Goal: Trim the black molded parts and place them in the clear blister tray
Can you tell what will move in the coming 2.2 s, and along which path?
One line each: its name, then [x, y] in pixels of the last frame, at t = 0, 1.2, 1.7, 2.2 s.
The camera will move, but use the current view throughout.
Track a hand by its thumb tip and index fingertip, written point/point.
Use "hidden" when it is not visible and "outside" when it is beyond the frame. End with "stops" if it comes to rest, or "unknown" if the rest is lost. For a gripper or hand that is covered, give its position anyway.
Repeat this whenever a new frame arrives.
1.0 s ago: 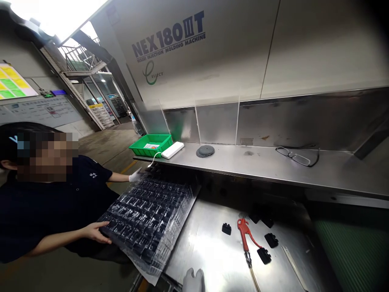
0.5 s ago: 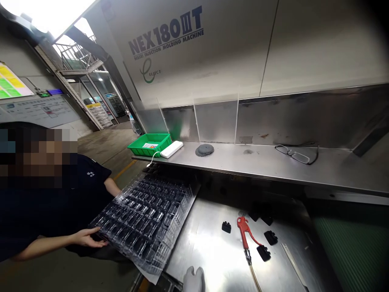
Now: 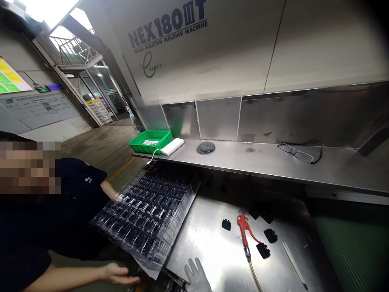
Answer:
left hand: [114, 245]/[109, 249] [202, 279]/[194, 265] [206, 273]/[196, 258] [204, 247]/[196, 236]

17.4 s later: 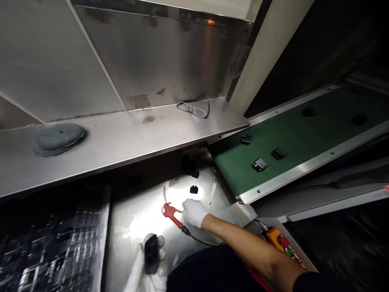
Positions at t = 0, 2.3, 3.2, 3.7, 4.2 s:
black molded plastic part: [151, 253] [158, 291] [158, 280] [158, 274] [149, 279]
slim metal trimming knife: hidden hidden hidden [169, 274] [161, 278]
left hand: [151, 244]/[154, 230] outside/[165, 257] [175, 280]/[161, 254] [172, 272]/[154, 246] [164, 271]/[149, 254]

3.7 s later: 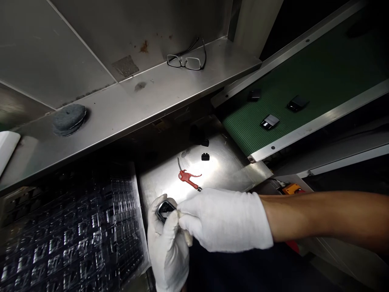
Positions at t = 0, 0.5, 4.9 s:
left hand: [174, 208]/[162, 195] [168, 209]/[157, 200] [176, 201]/[175, 196]

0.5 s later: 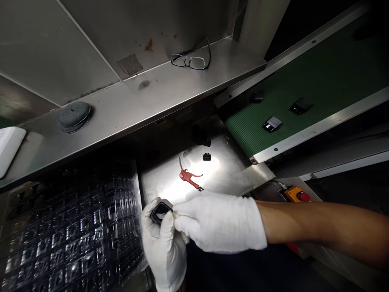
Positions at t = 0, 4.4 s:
left hand: [171, 208]/[160, 199] [179, 201]/[178, 195]

